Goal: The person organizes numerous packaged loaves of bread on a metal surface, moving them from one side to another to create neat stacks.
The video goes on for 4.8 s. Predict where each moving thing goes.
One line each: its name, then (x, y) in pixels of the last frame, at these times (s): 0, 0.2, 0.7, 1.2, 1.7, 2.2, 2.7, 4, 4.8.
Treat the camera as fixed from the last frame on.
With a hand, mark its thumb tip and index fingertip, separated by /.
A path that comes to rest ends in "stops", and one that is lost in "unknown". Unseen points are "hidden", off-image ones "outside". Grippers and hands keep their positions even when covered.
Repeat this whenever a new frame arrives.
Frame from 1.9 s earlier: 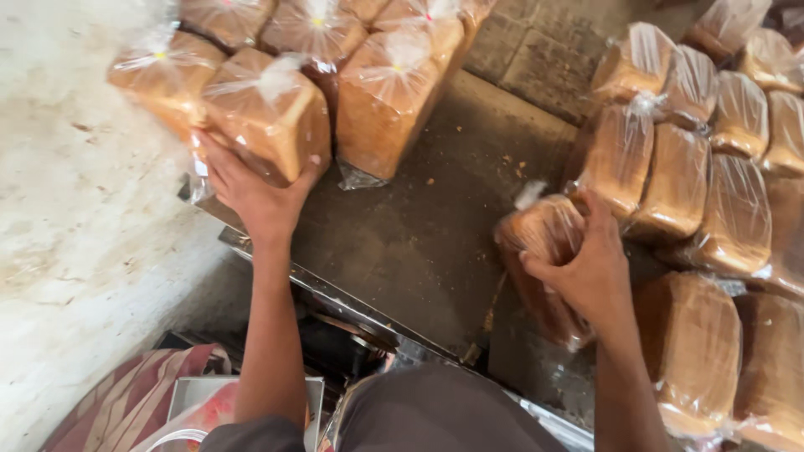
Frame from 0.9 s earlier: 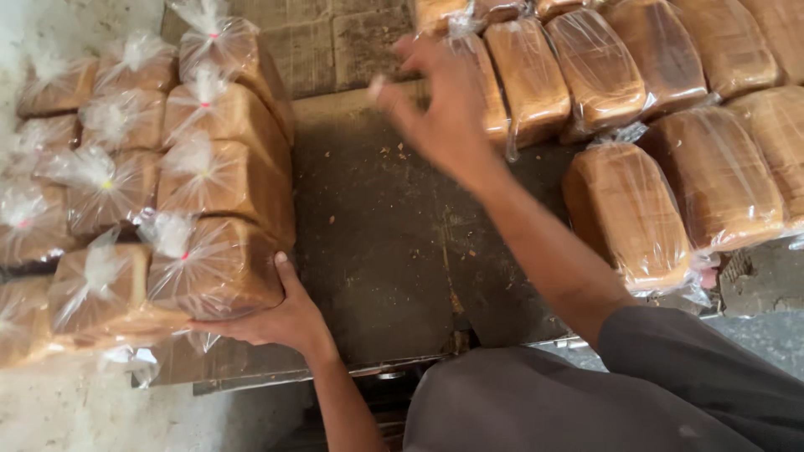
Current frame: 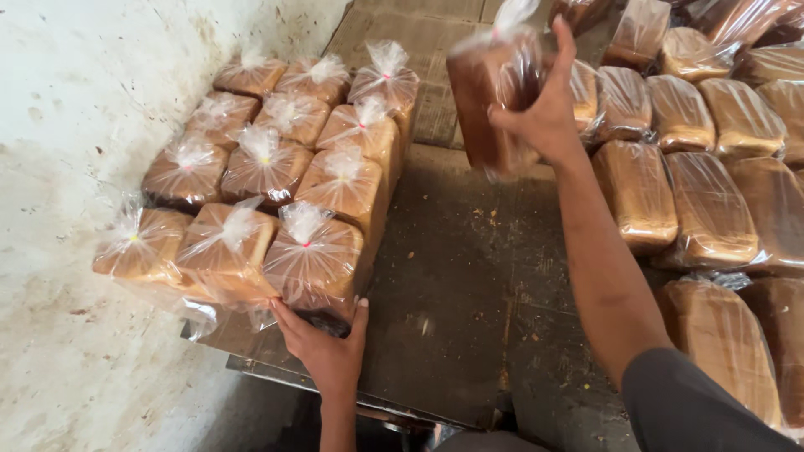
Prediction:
dark bagged bread loaf: (496, 100) (449, 100) (424, 107) (436, 88) stops
golden bagged bread loaf: (583, 94) (583, 94) (583, 94) (552, 106) (545, 103) (427, 174) (427, 133) stops
bagged bread loaf with pink tie: (634, 195) (634, 195) (634, 195) (634, 195) (634, 195) (634, 195) (634, 195) (424, 226) (420, 192)
bagged bread loaf: (719, 345) (719, 345) (719, 345) (719, 345) (719, 345) (719, 345) (719, 345) (719, 345) (515, 290)
left hand: (364, 303)/(271, 298) (364, 299)/(273, 297) (360, 296)/(271, 294) (359, 300)/(267, 298) (354, 304)/(261, 309) (359, 301)/(269, 302) (354, 303)/(267, 303) (468, 311)/(428, 266) (436, 349)/(421, 335)
right hand: (495, 115)/(558, 27) (458, 133)/(505, 72) (447, 138)/(465, 69) (524, 134)/(565, 96) (538, 159)/(549, 137) (429, 214)/(453, 164) (492, 168)/(518, 139) (523, 263)/(537, 253) (523, 328)/(558, 256)

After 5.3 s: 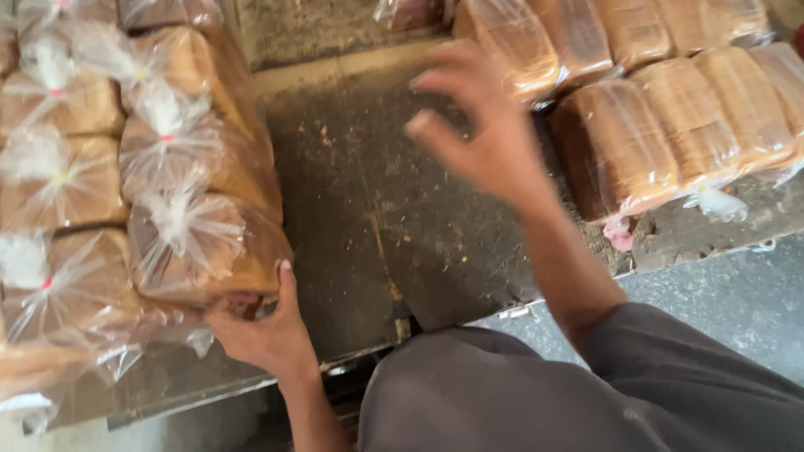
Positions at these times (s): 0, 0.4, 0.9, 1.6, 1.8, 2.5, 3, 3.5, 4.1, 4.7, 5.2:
bagged bread loaf: (207, 251) (201, 231) stops
bagged bread loaf: (412, 13) (412, 13) outside outside outside outside outside outside stops
bagged bread loaf: (509, 44) (509, 44) (509, 44) (509, 44) (509, 44) (509, 44) (509, 44) (509, 44) (509, 44) (509, 44) (522, 61)
left hand: (284, 264)/(242, 296) (335, 267)/(316, 307) (349, 209)/(337, 212) (356, 217)/(337, 209) (364, 224)/(344, 218) (368, 228)/(346, 219) (355, 218)/(333, 206) (347, 207)/(333, 203) (412, 40)/(385, 29) outside outside
right hand: (417, 136)/(425, 93) (472, 20)/outside outside outside outside outside outside outside outside outside (488, 30)/(512, 5)

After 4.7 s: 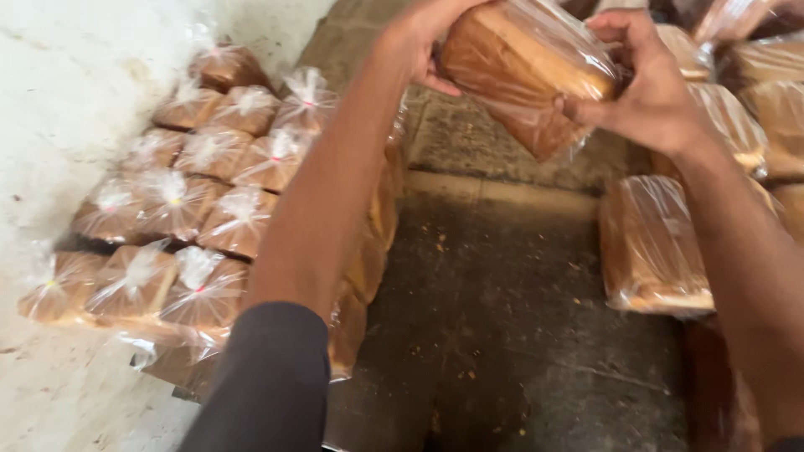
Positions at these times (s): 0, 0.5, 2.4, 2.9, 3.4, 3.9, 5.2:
bagged bread loaf: (528, 73) (320, 19) hidden (264, 73) stops
bagged bread loaf: (653, 245) (635, 234) hidden (315, 85) stops
bagged bread loaf with pink tie: (693, 220) (693, 220) hidden (602, 171) (439, 42) (395, 74) (378, 76)
pale bagged bread loaf: (678, 53) (678, 53) (678, 53) (678, 53) (678, 53) (678, 53) (600, 55)
left hand: outside/(470, 16) (320, 0)/outside (359, 100)/(358, 62) (504, 189)/(564, 99) (418, 91)/outside (373, 93)/(414, 38) (337, 174)/(351, 87)
right hand: (558, 109)/(587, 19) (611, 192)/(651, 172) unknown

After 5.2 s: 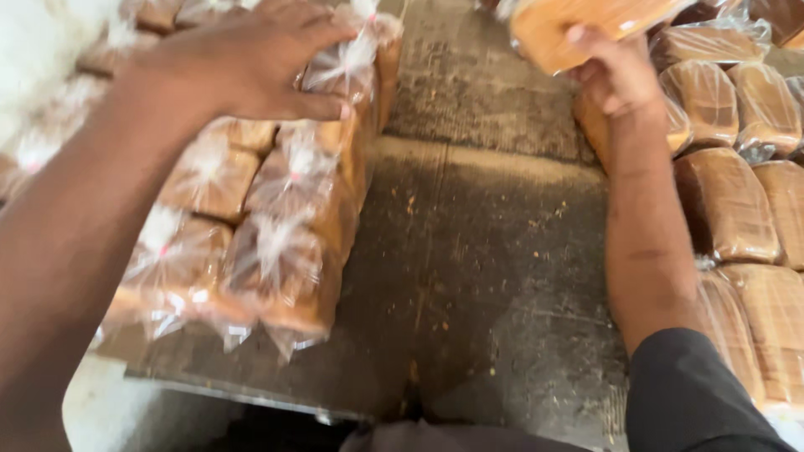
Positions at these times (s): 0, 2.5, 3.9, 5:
pale bagged bread loaf: (590, 25) hidden (364, 275) (364, 275)
bagged bread loaf: hidden outside (438, 60) (469, 73)
bagged bread loaf: (576, 3) (576, 3) (521, 83) (526, 90)
right hand: (581, 36)/outside outside (546, 111)/(548, 93) (426, 71)/(477, 34)

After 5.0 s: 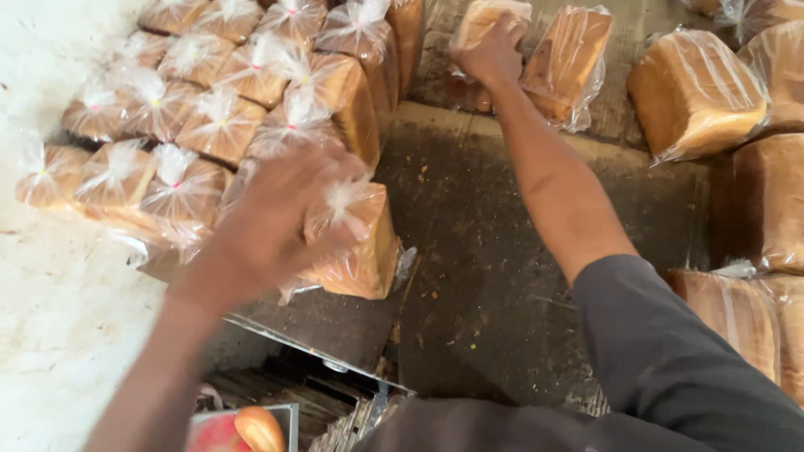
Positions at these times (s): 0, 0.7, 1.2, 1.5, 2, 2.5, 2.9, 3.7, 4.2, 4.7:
pale bagged bread loaf: (354, 239) (327, 241) (331, 251) (320, 274) stops
bagged bread loaf: (487, 50) (408, 132) (338, 174) (334, 185) stops
bagged bread loaf: (568, 65) (568, 65) (568, 65) (568, 65) (559, 85) (436, 137) (418, 136) (372, 122) stops
golden bagged bread loaf: (695, 94) (695, 94) (695, 94) (695, 94) (695, 94) (695, 94) (695, 94) (695, 94) (703, 113) (577, 110)
left hand: (352, 230)/(346, 163) (342, 276)/(296, 265) (357, 282)/(289, 275) (358, 300)/(269, 295) (337, 303)/(263, 298) (332, 311)/(271, 303) (331, 320)/(273, 312) (332, 314)/(263, 302) (310, 339)/(243, 316) (295, 351)/(244, 322)
right hand: (454, 46)/(514, 9) (446, 139)/(479, 110) (401, 234)/(400, 166) (440, 210)/(429, 150) (546, 102)/(599, 50) (481, 147)/(469, 123) (438, 187)/(442, 94) (444, 179)/(442, 120) (654, 92)/(734, 66) (570, 96)/(651, 49)

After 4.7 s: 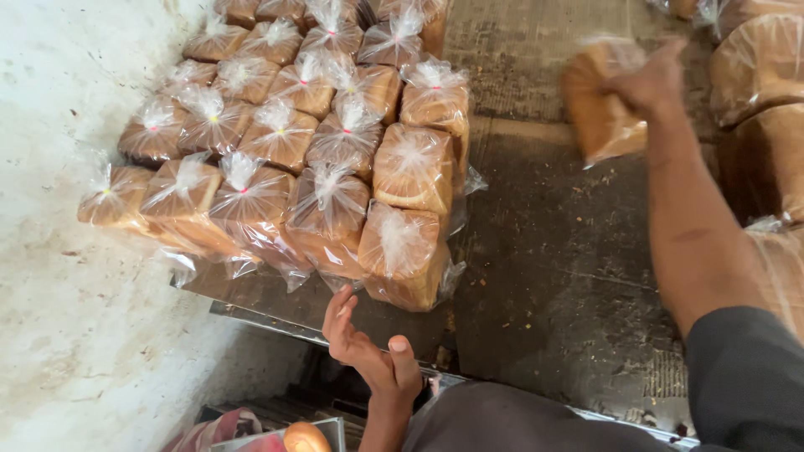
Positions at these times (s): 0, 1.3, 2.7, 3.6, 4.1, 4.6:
golden bagged bread loaf: (607, 98) (450, 80) (453, 50) stops
dark bagged bread loaf: (773, 270) (773, 270) (739, 306) (524, 59) (476, 17) (459, 5)
left hand: (398, 333)/(343, 310) (414, 334)/(362, 315) (557, 303)/(548, 294) (526, 293)/(523, 288) (521, 280)/(518, 273) (527, 284)/(524, 278)
right hand: (600, 85)/(673, 36) (484, 77)/(476, 88) (701, 305)/outside (573, 40)/(576, 1) (514, 5)/outside (504, 88)/(515, 66)

